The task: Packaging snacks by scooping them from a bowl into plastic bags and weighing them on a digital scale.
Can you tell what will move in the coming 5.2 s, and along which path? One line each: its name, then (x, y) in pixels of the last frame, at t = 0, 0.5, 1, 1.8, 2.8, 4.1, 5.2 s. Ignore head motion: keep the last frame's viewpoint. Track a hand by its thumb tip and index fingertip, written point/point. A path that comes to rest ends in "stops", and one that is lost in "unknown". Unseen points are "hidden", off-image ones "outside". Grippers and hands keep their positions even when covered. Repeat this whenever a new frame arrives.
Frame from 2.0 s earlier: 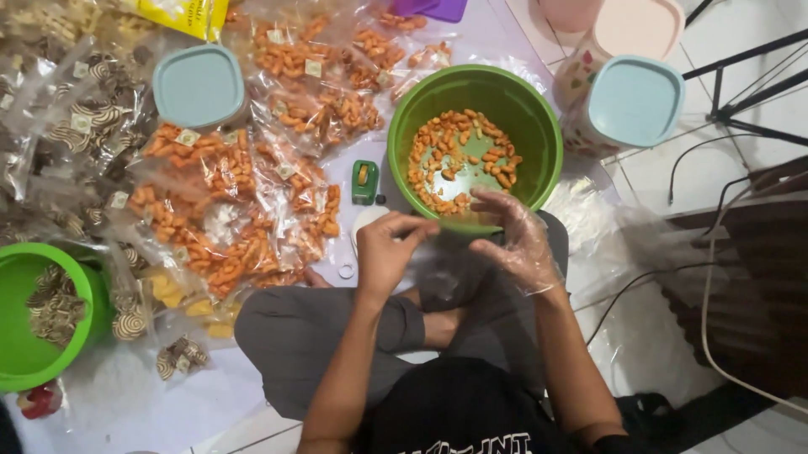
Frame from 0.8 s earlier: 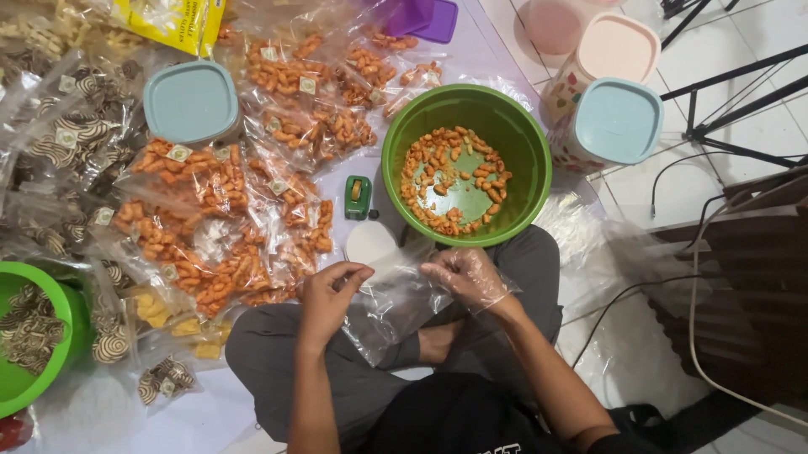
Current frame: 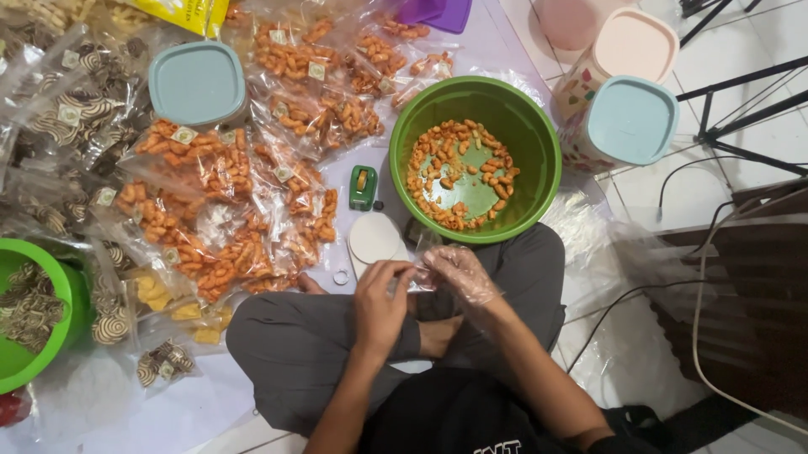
clear plastic snack bag: (423, 267) (407, 252) (395, 282) (377, 267) (439, 186) (433, 178) (409, 180)
left hand: (417, 271)/(415, 269) (426, 275)/(391, 247) (371, 281)/(379, 271) (355, 277)/(361, 267) (429, 186)/(434, 175) (417, 175)/(419, 165) (383, 176)/(384, 167)
right hand: (425, 254)/(423, 270) (417, 273)/(420, 267) (434, 275)/(435, 270) (438, 225)/(456, 202) (492, 167)/(492, 153) (488, 160)/(481, 149) (434, 200)/(435, 193)

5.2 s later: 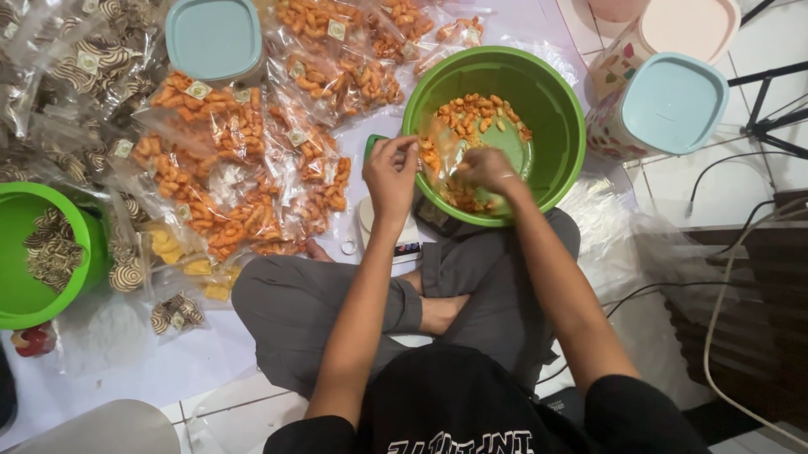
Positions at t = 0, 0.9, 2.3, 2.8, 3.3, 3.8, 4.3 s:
clear plastic snack bag: (439, 154) (450, 155) (468, 157) (453, 163) stops
left hand: (413, 147)/(415, 138) (427, 154)/(430, 144) (447, 156)/(448, 147) (435, 162)/(437, 153) (427, 166)/(430, 157) stops
right hand: (459, 179)/(460, 172) (468, 192)/(473, 181) (486, 139)/(489, 132) (481, 207)/(498, 198) (474, 208)/(477, 199) (455, 207)/(460, 201) (482, 182)/(476, 176)

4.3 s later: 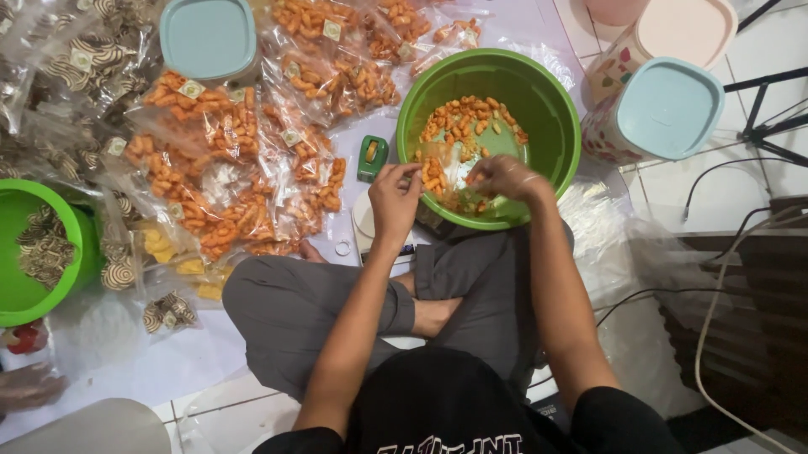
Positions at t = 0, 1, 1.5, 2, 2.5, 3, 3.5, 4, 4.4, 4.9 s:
clear plastic snack bag: (441, 170) (451, 158) (431, 172) (382, 217) (383, 215) (383, 215) (383, 215) (385, 212) (383, 222) (397, 246)
left hand: (418, 176)/(421, 166) (413, 161)/(378, 138) (426, 199)/(424, 179) (367, 204)/(369, 207) (359, 188)/(345, 192) (346, 188)/(345, 196) (353, 190)/(348, 196) (367, 201)/(366, 200) (364, 220)/(370, 220) (376, 227)/(367, 211)
right hand: (477, 188)/(470, 181) (472, 147)/(465, 155) (443, 164)/(442, 161) (466, 176)/(466, 169) (487, 189)/(492, 181) (484, 191)/(488, 184) (484, 191)/(488, 186) (482, 188)/(486, 182) (439, 194)/(437, 164) (423, 239)/(429, 233)

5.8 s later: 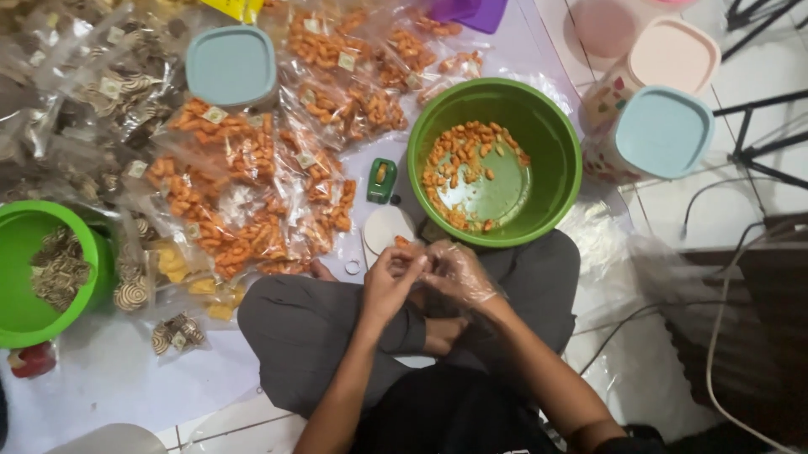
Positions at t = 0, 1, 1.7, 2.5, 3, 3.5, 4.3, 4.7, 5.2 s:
clear plastic snack bag: (417, 262) (413, 263) (389, 252) (380, 259) (383, 259) (381, 257) (413, 267) stops
small paper label: hidden hidden hidden hidden hidden (436, 235) (405, 247) (415, 260) (396, 268)
left hand: (426, 261)/(412, 259) (417, 250)/(385, 223) (373, 252)/(373, 247) (365, 251)/(363, 248) (364, 251)/(362, 249) (367, 249)/(364, 248) (349, 247)/(347, 235) (383, 253)/(393, 251) (378, 250)/(386, 247)
right hand: (418, 281)/(428, 272) (434, 253)/(438, 254) (445, 252)/(448, 257) (448, 239)/(449, 242) (449, 242)/(447, 240) (440, 242)/(444, 238) (411, 263)/(414, 260) (427, 271)/(431, 265) (407, 272)/(408, 267)

